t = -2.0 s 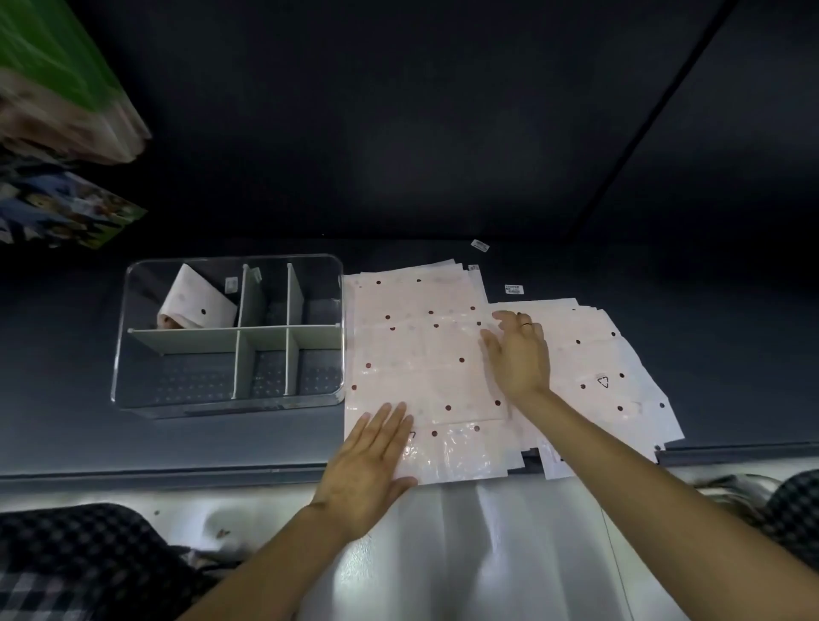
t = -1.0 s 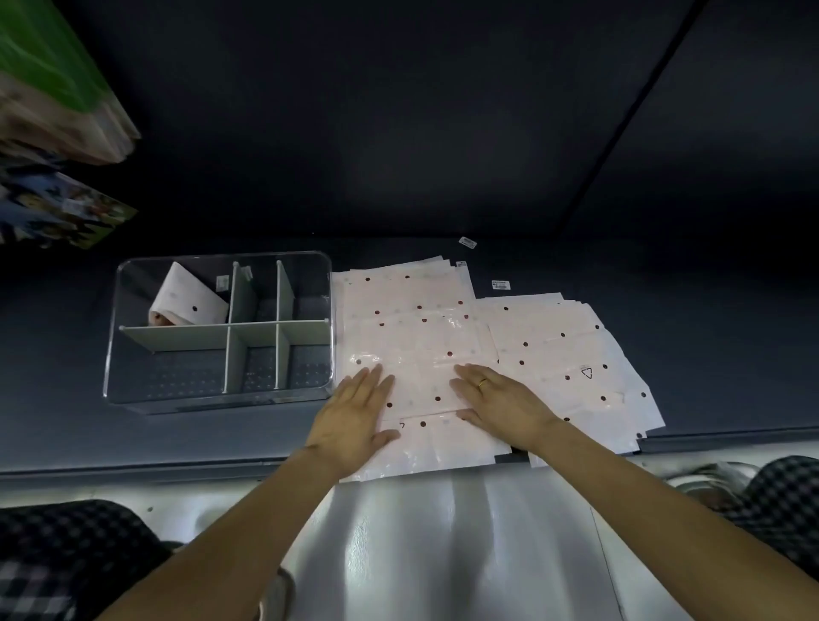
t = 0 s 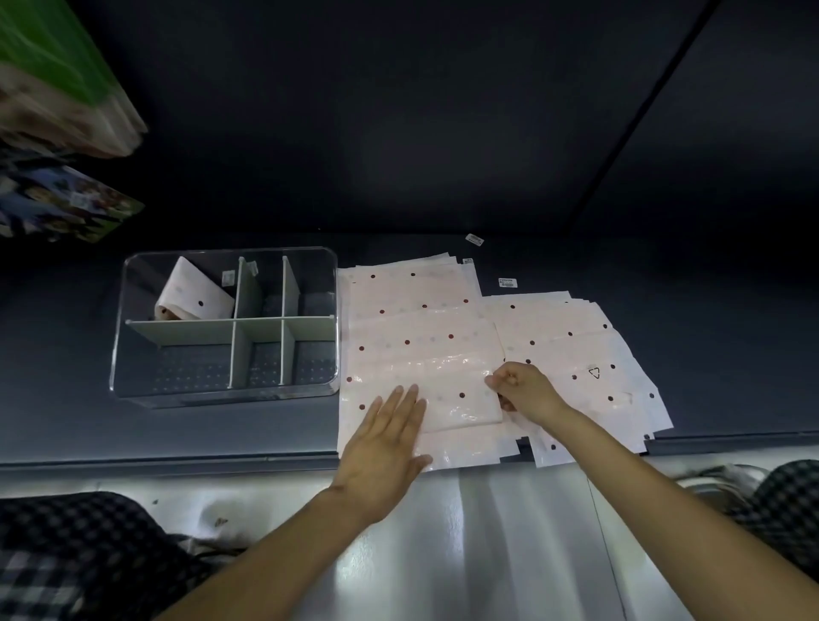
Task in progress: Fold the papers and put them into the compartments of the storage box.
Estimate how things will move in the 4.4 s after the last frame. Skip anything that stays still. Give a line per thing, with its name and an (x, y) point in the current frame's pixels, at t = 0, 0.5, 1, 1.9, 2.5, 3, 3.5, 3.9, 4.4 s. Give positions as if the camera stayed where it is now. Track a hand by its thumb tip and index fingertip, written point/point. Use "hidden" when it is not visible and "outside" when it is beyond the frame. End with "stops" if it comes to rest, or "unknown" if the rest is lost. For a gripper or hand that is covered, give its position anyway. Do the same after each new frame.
pink dotted folded paper: (193, 294) (193, 294) (193, 294) (193, 294) (193, 294) (193, 294) (193, 294) (193, 294) (178, 288)
pink dotted paper sheet: (438, 402) (440, 401) (438, 406) (420, 409) (413, 405) (417, 407) (413, 423) (353, 377) (198, 265)
left hand: (431, 446)/(421, 390) (433, 464)/(415, 402) (431, 446)/(415, 396) (406, 441)/(401, 429) (438, 491)/(429, 426) (433, 482)/(425, 420) (400, 460)/(399, 452) (351, 348)/(344, 343) (170, 292)/(137, 294)
right hand: (486, 378)/(495, 388) (400, 424)/(391, 380) (504, 428)/(465, 396) (436, 412)/(453, 416) (415, 385)/(408, 373) (421, 372)/(416, 368) (454, 459)/(428, 423) (377, 361)/(390, 366) (219, 254)/(227, 266)

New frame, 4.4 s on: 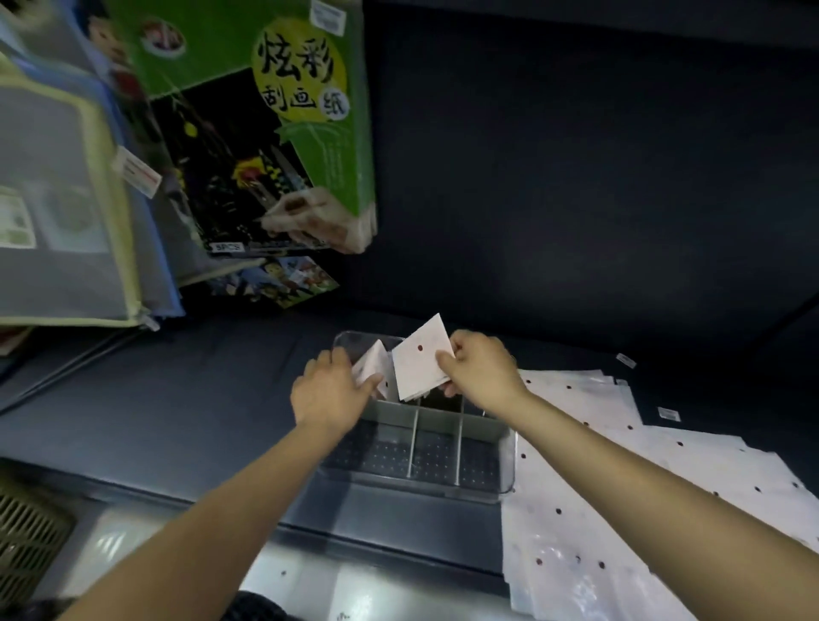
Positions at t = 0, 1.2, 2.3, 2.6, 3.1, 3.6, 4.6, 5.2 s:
pink dotted folded paper: (374, 368) (338, 361) (357, 371) stops
pink dotted paper sheet: (422, 359) (353, 366) (395, 377) stops
pink dotted paper sheet: (582, 499) (582, 499) (590, 527) (637, 531) (597, 510) (584, 506) (594, 518) (620, 559)
left hand: (373, 372)/(341, 367) (342, 379)/(315, 359) (569, 605)/(574, 589) (607, 537)/(601, 575) (605, 610)/(606, 554) outside/(587, 562) (592, 615)/(552, 559) (573, 560)/(570, 556)
right hand: (440, 352)/(442, 363) (360, 372)/(362, 378) (674, 616)/(642, 592) (718, 585)/(778, 612) (641, 475)/(649, 488) (623, 462)/(630, 473) (656, 605)/(653, 563) (681, 574)/(679, 582)

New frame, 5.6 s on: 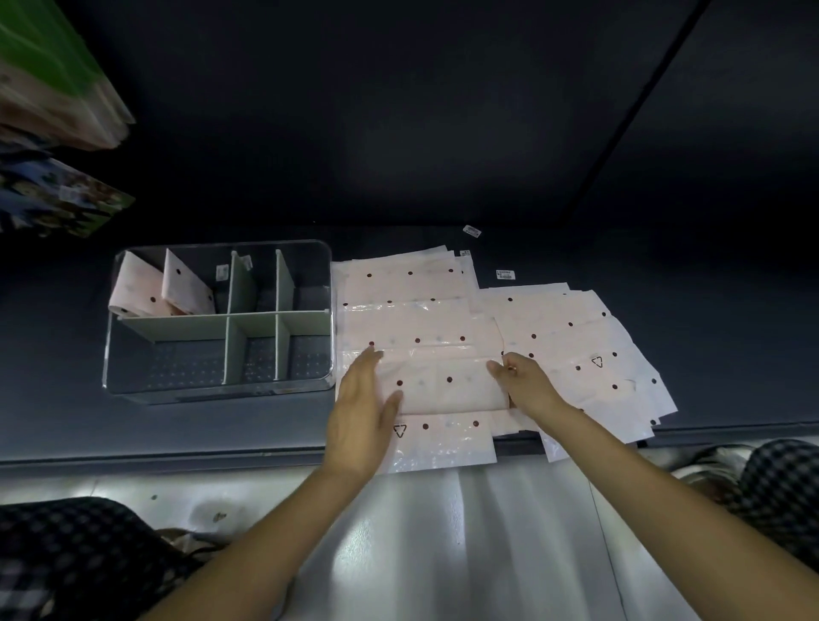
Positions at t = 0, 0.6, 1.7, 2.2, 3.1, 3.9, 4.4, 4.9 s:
pink dotted paper sheet: (442, 387) (438, 390) (441, 389) (424, 437) (402, 403) (397, 396) (404, 409) (411, 412)
left hand: (396, 390)/(381, 355) (429, 421)/(412, 368) (441, 421)/(426, 381) (424, 445)/(434, 419) (393, 426)/(377, 411) (431, 484)/(434, 420) (404, 487)/(395, 439) (369, 445)/(382, 437)
right hand: (490, 361)/(512, 374) (496, 364)/(503, 382) (504, 422)/(489, 423) (459, 482)/(433, 440) (426, 400)/(451, 415) (399, 363)/(389, 358) (422, 437)/(412, 416) (426, 453)/(419, 430)

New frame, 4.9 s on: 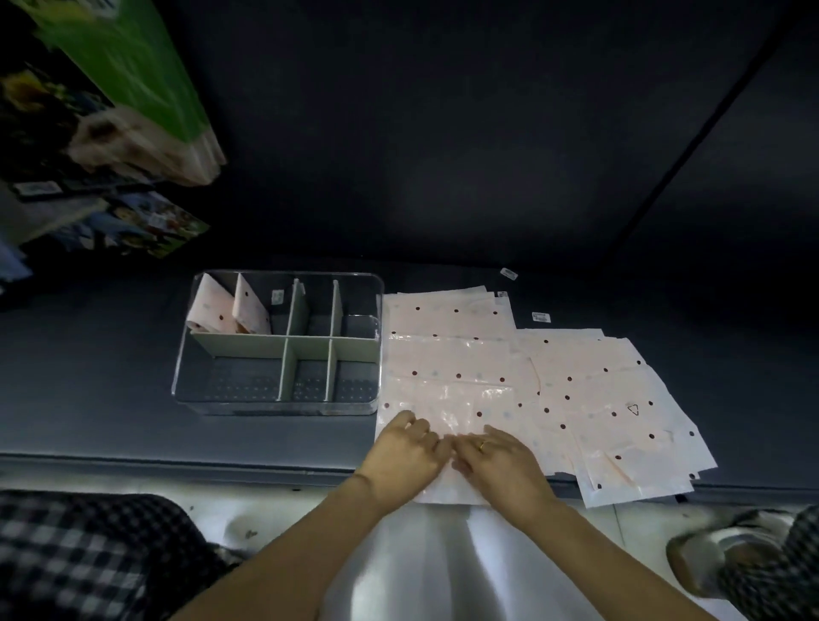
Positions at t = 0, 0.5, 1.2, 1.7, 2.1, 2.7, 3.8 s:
pink dotted folded paper: (210, 307) (210, 307) (210, 307) (194, 298) stops
pink dotted paper sheet: (248, 309) (248, 309) (248, 309) (212, 299) stops
pink dotted paper sheet: (450, 443) (350, 339) (258, 302) (234, 301) (239, 307) stops
pink dotted paper sheet: (448, 403) (448, 403) (448, 403) (448, 403) (448, 403) (456, 422) (481, 420)
left hand: (408, 472)/(421, 466) (302, 339)/(303, 332) (213, 328)/(219, 314) (203, 343)/(215, 322) (238, 334)/(240, 312) (414, 500)/(437, 441) (435, 429)/(432, 417)
right hand: (462, 486)/(456, 462) (353, 315)/(358, 322) (257, 289)/(256, 277) (211, 308)/(230, 317) (335, 321)/(332, 311) (520, 501)/(497, 472) (544, 402)/(567, 411)

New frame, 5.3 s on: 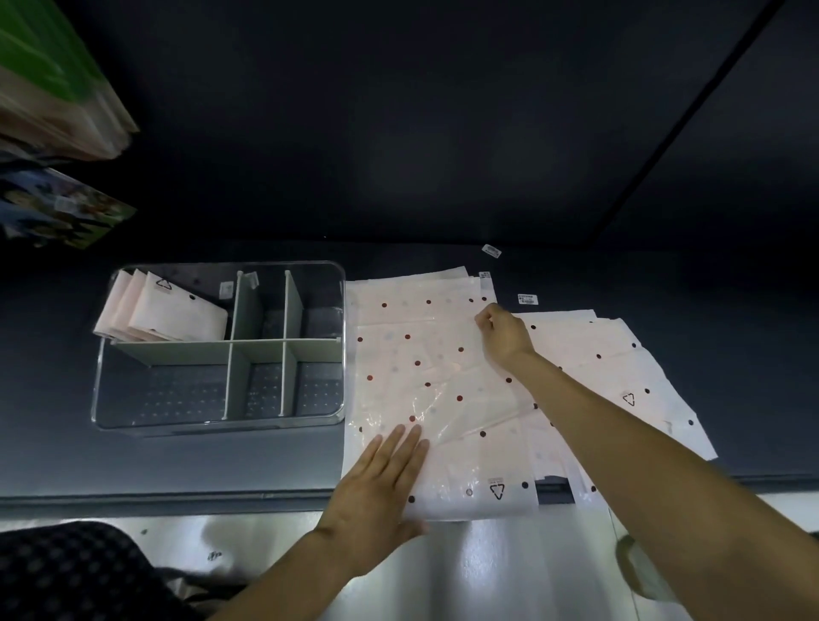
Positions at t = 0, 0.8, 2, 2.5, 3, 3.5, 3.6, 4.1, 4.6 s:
pink dotted paper sheet: (438, 391) (457, 413) (463, 426) (458, 413) (461, 438) (462, 435) (464, 433) (460, 431) (444, 430)
left hand: (434, 537)/(419, 444) (459, 509)/(439, 417) (447, 489)/(426, 423) (438, 466)/(436, 413) (391, 453)/(387, 475) (460, 474)/(437, 413) (476, 471)/(449, 407) (444, 506)/(439, 425) (447, 512)/(440, 423)
right hand: (485, 317)/(482, 327) (516, 400)/(521, 383) (496, 442)/(493, 395) (497, 433)/(469, 423) (513, 431)/(531, 437) (510, 405)/(539, 418) (511, 406)/(540, 419) (508, 406)/(517, 413) (451, 449)/(464, 394)

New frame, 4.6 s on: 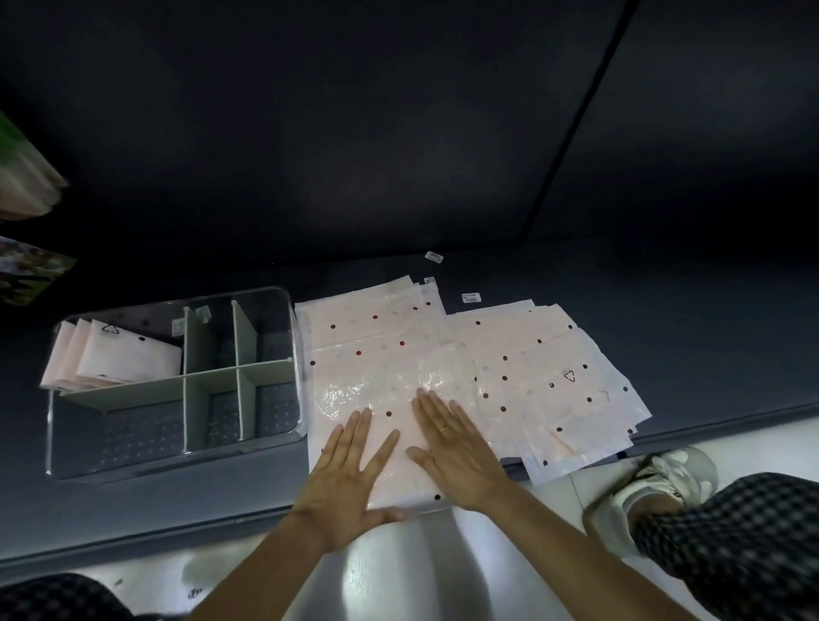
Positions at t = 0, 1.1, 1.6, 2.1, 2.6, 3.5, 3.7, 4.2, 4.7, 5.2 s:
pink dotted folded paper: (56, 355) (56, 355) (56, 355) (56, 355) (56, 355) (56, 355) (56, 355) (56, 355) (36, 357) outside
pink dotted paper sheet: (74, 355) (74, 355) (74, 355) (74, 355) (74, 355) (74, 355) (74, 355) (74, 355) (44, 355) (15, 363)
pink dotted paper sheet: (127, 356) (127, 356) (127, 356) (127, 356) (127, 356) (127, 356) (127, 356) (127, 356) (55, 350) (32, 361)
pink dotted paper sheet: (394, 429) (399, 397) (415, 467) (394, 547) (374, 521) (195, 436) (108, 332) (117, 330) (51, 346) (74, 360)
left hand: (410, 506)/(397, 424) (383, 363)/(410, 400) (379, 408)/(405, 425) (347, 397)/(354, 400) (352, 380)/(376, 402) (212, 413)/(207, 424) (86, 367)/(75, 335) (127, 393)/(33, 370) (128, 395)/(36, 372) (253, 404)/(236, 363)
right hand: (409, 447)/(418, 394) (454, 296)/(463, 266) (439, 398)/(437, 411) (472, 402)/(442, 423) (462, 399)/(420, 411) (271, 417)/(274, 417) (180, 338)/(179, 324) (148, 349)/(164, 332) (63, 350)/(90, 375) (289, 363)/(296, 349)

